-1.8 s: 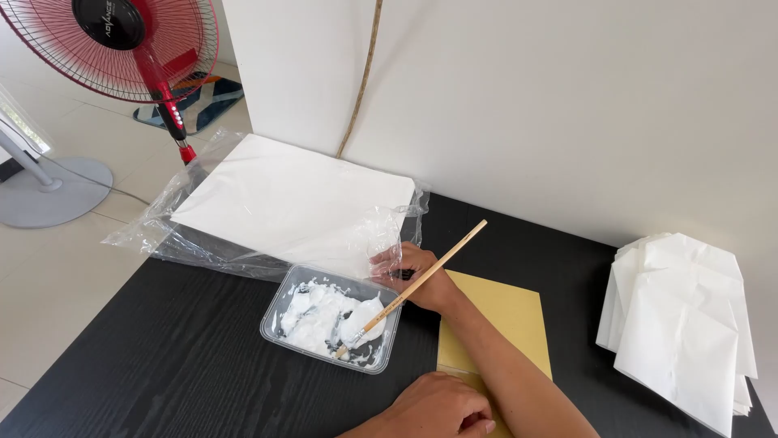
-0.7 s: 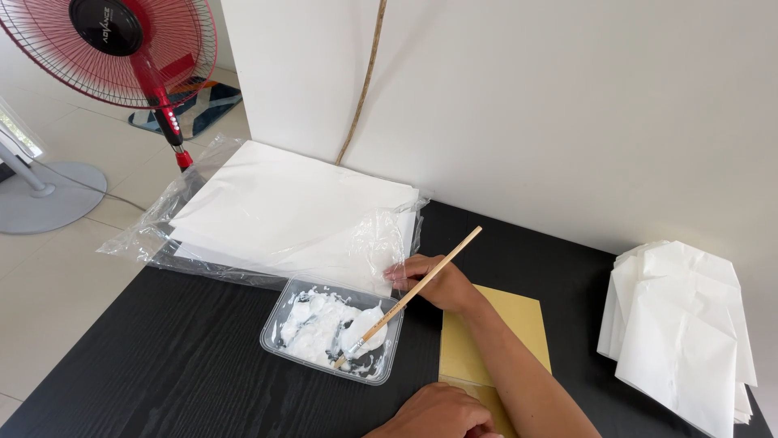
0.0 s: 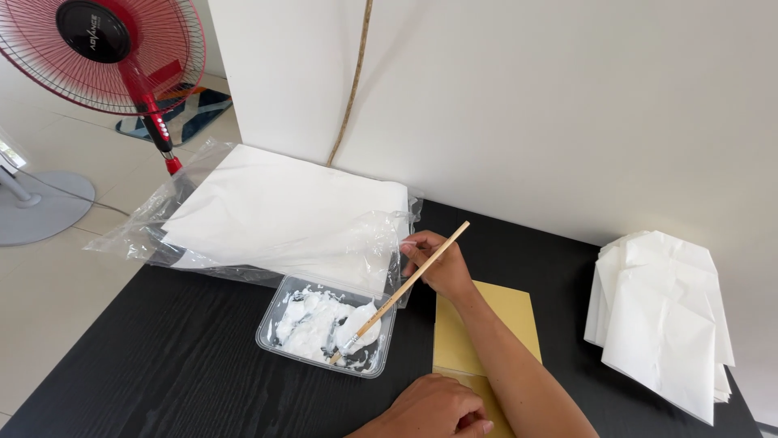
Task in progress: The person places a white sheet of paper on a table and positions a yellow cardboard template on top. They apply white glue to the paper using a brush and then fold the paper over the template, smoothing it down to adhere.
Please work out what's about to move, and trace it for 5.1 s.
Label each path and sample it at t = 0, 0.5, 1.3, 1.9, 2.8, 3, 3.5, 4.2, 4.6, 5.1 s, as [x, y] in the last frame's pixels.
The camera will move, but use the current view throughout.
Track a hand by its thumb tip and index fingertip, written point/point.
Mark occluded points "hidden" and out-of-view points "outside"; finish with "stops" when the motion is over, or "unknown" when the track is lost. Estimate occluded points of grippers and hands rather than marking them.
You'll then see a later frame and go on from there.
white sheet of paper: [292, 224] [298, 220] [293, 222] [300, 224] [292, 227] [307, 231] [373, 243] [631, 364] outside outside
left hand: [490, 423]/[469, 428] [492, 421]/[476, 429] [483, 422]/[453, 426] [480, 427]/[453, 427] [478, 427]/[468, 432] [480, 426]/[476, 430] [485, 429]/[461, 436] [490, 436]/outside [481, 413]/[465, 418] [476, 403]/[472, 404]
right hand: [401, 246]/[402, 248] [410, 249]/[409, 253] [394, 255]/[408, 239] [400, 265]/[412, 236] [399, 241]/[402, 223] [414, 240]/[413, 221] [478, 253]/[473, 231] outside outside outside/[668, 390]

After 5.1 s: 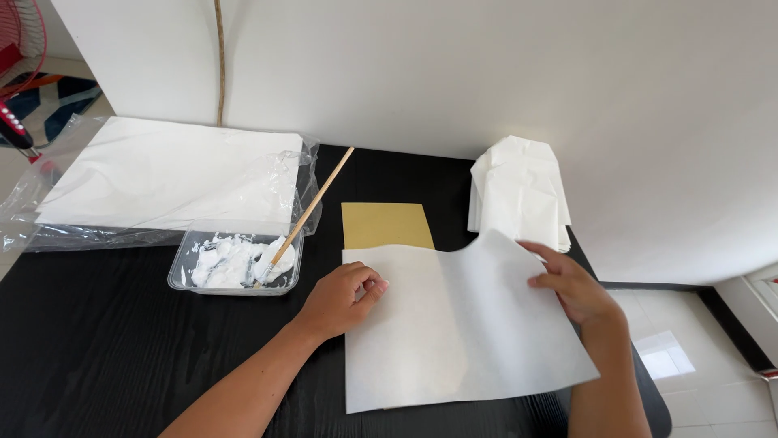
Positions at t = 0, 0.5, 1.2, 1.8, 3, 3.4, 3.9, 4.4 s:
white sheet of paper: [456, 325] [434, 318] [433, 328] [421, 349] [406, 354] [400, 353] [395, 365] [401, 345]
yellow cardboard template: [388, 231] [388, 231] [388, 231] [388, 231] [407, 248] [445, 226] [523, 183] [451, 264]
left hand: [380, 285]/[378, 289] [384, 310]/[366, 271] [399, 352]/[391, 292] [402, 335]/[385, 277] [403, 327]/[384, 279] [402, 351]/[384, 271] [380, 380]/[373, 282] [385, 359]/[364, 273]
right hand: [530, 284]/[520, 244] [477, 263]/[467, 257] [505, 285]/[501, 286] [505, 309]/[486, 301] [450, 256]/[440, 265] [493, 233]/[491, 237] [568, 208]/[561, 221] [494, 228]/[481, 232]

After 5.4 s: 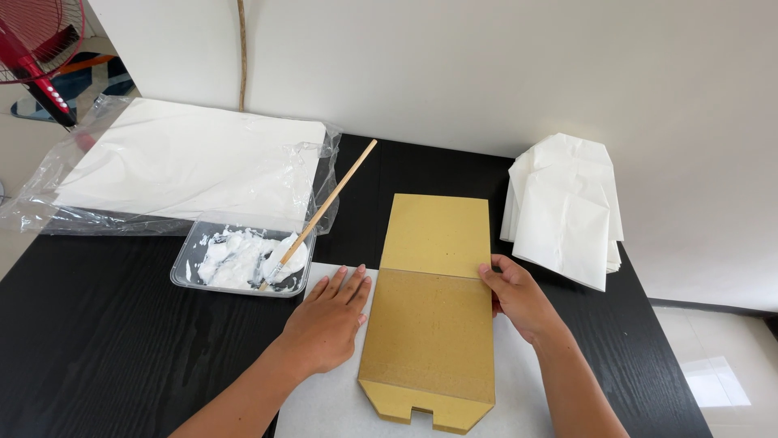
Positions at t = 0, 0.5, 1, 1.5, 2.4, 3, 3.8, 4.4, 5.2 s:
yellow cardboard template: [434, 304] [429, 297] [423, 293] [423, 293] [423, 293] [423, 293] [425, 296] [417, 298] [412, 296]
left hand: [361, 317]/[368, 280] [364, 312]/[370, 276] [376, 318]/[366, 274] [377, 319]/[371, 273] [377, 318]/[369, 280] [386, 339]/[373, 280] [414, 433]/[432, 323] [408, 428]/[418, 328] [402, 424]/[408, 324]
right hand: [481, 264]/[469, 269] [469, 287]/[469, 259] [466, 294]/[481, 257] [494, 315]/[506, 274] [529, 289]/[529, 274] [503, 282]/[508, 285] [509, 289]/[514, 298] stops

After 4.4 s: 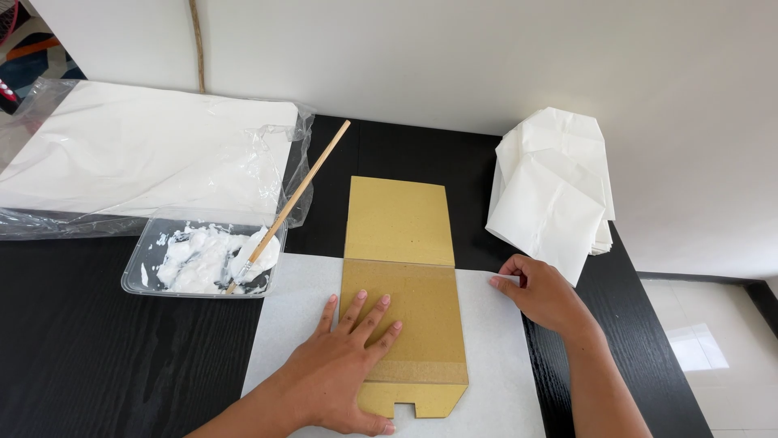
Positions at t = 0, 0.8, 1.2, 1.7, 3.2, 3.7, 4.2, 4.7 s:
white sheet of paper: [396, 359] [395, 359] [395, 359] [392, 361] [399, 380] stops
left hand: [393, 434]/[402, 325] [386, 430]/[391, 321] [386, 432]/[387, 322] [386, 435]/[387, 325] [248, 351]/[146, 314] [274, 295]/[173, 242] [275, 304]/[170, 251] outside/[309, 395]
right hand: [494, 279]/[502, 287] [494, 279]/[503, 286] [493, 279]/[503, 287] [492, 280]/[502, 289] [452, 306]/[454, 270] [447, 311]/[461, 278] [456, 325]/[462, 283] [483, 294]/[478, 271]

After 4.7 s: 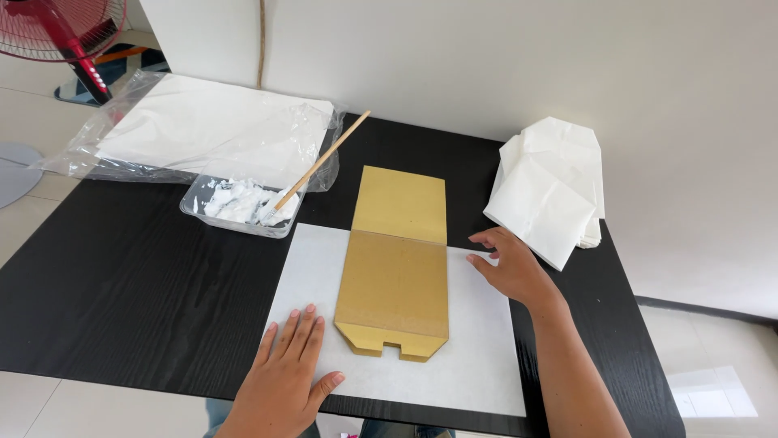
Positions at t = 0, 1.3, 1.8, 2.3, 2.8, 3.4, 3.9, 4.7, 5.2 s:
white sheet of paper: [396, 316] [396, 316] [396, 316] [396, 316] [396, 316] [403, 322] [404, 321] [413, 320] [412, 323]
left hand: [341, 375]/[321, 320] [334, 376]/[331, 322] [372, 262]/[372, 234] [364, 263]/[339, 229] [356, 247]/[339, 233] [347, 249]/[338, 240] [332, 248]/[310, 244] [356, 223]/[347, 259] [351, 272]/[357, 242]
right hand: [471, 257]/[470, 241] [442, 277]/[452, 246] [443, 278]/[459, 251] [438, 278]/[458, 248] [443, 278]/[449, 245] [444, 277]/[449, 244] [443, 278]/[448, 242] [437, 283]/[447, 245] [440, 274]/[445, 242]

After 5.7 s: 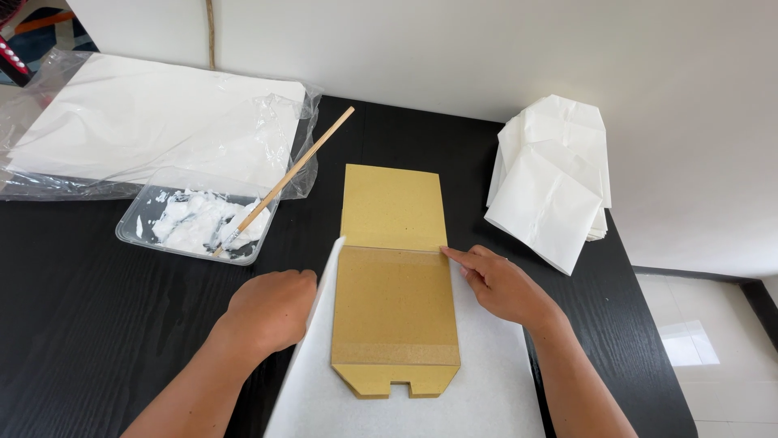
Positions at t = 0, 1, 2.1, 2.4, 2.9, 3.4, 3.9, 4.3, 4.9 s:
left hand: [292, 306]/[302, 303] [367, 349]/[354, 267] [355, 404]/[385, 269] [403, 340]/[382, 268] [409, 343]/[393, 264] [410, 345]/[391, 265] [411, 346]/[392, 266] [413, 346]/[393, 267] [411, 324]/[401, 263]
right hand: [468, 270]/[447, 251] [457, 278]/[445, 251] [456, 278]/[445, 251] [469, 273]/[469, 243] [469, 285]/[480, 260] [489, 278]/[497, 268] [485, 287]/[490, 305] [441, 289]/[430, 300] [430, 303]/[427, 306]

